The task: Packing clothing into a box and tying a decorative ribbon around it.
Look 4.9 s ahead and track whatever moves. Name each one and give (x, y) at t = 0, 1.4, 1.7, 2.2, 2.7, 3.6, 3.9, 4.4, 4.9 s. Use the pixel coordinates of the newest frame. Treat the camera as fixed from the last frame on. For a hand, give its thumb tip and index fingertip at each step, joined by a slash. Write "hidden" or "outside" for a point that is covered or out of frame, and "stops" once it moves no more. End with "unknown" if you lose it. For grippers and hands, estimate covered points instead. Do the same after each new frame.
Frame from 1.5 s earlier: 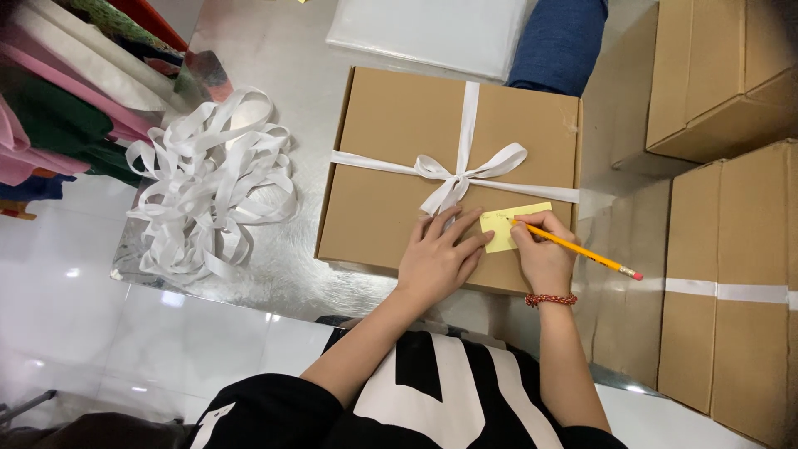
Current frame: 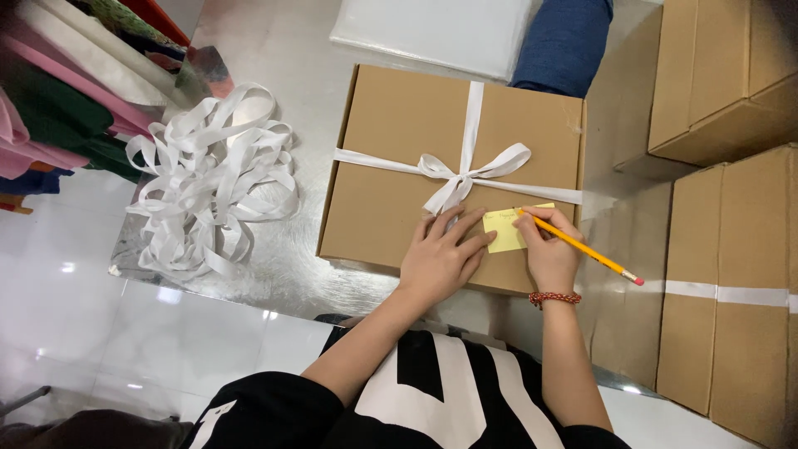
yellow pencil with pink eraser: (580, 247) (590, 249) (589, 250) (589, 249) (596, 250) (598, 250) (595, 249) (555, 253) (558, 254)
right hand: (523, 218)/(523, 208) (534, 223)/(534, 214) (534, 224)/(535, 216) (535, 221)/(537, 211) (542, 222)/(544, 214) (546, 221)/(547, 214) (543, 219)/(544, 212) (502, 229)/(500, 221) (504, 230)/(502, 223)

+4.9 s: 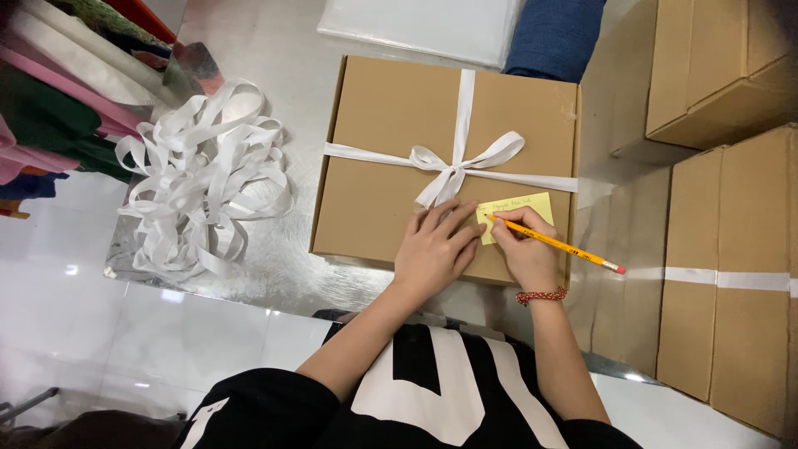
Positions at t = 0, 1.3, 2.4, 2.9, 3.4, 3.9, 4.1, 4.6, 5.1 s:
yellow pencil with pink eraser: (555, 243) (565, 246) (568, 247) (573, 246) (575, 246) (576, 247) (578, 248) stops
right hand: (499, 220)/(497, 213) (506, 220)/(505, 211) (511, 221)/(509, 213) (515, 223)/(512, 215) (518, 223)/(516, 213) (519, 223)/(517, 214) (520, 222)/(518, 214) (523, 223)/(522, 214) (522, 219)/(523, 210)

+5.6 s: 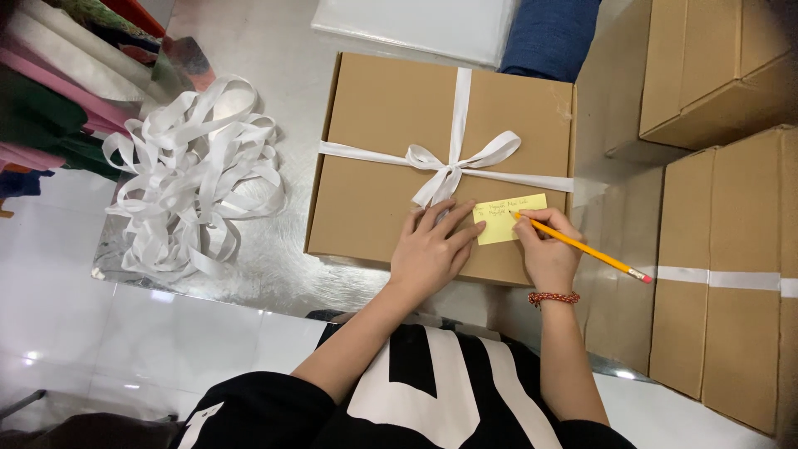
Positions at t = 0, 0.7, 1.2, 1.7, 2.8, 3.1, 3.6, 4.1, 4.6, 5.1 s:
yellow pencil with pink eraser: (580, 247) (582, 248) (584, 246) (590, 260) (575, 248) (573, 249) (579, 247) stops
right hand: (522, 221)/(522, 213) (523, 221)/(525, 213) (527, 221)/(528, 214) (553, 210)/(555, 206) (520, 221)/(521, 211) (521, 219)/(522, 210) (526, 219)/(526, 211) (526, 218)/(528, 210) stops

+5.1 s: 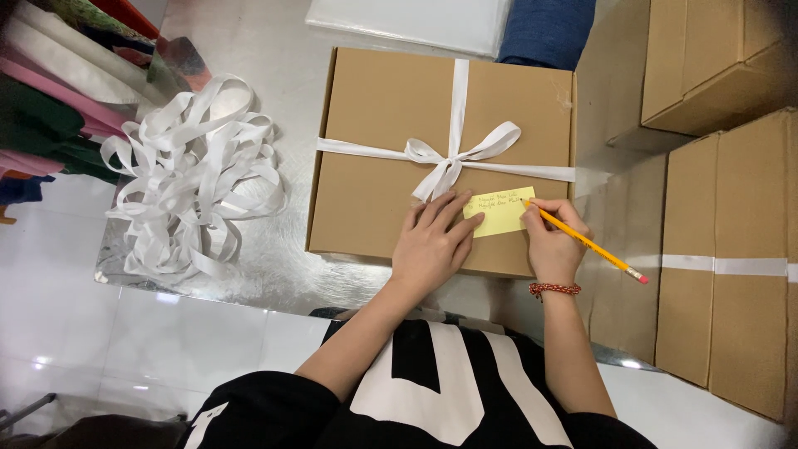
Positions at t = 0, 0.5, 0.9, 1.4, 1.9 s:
yellow pencil with pink eraser: (583, 241) (586, 241) (584, 248) (575, 231) (633, 244)
yellow paper note: (500, 212) (500, 211) (502, 211) (504, 209) (524, 191)
left hand: (468, 232)/(479, 219) (469, 232)/(480, 219) (469, 234)/(477, 206) (470, 235)/(473, 197) (483, 188)/(483, 159)
right hand: (531, 211)/(534, 202) (533, 210)/(536, 202) (565, 195)/(556, 181) (534, 195)/(546, 186) (567, 180)/(585, 150)

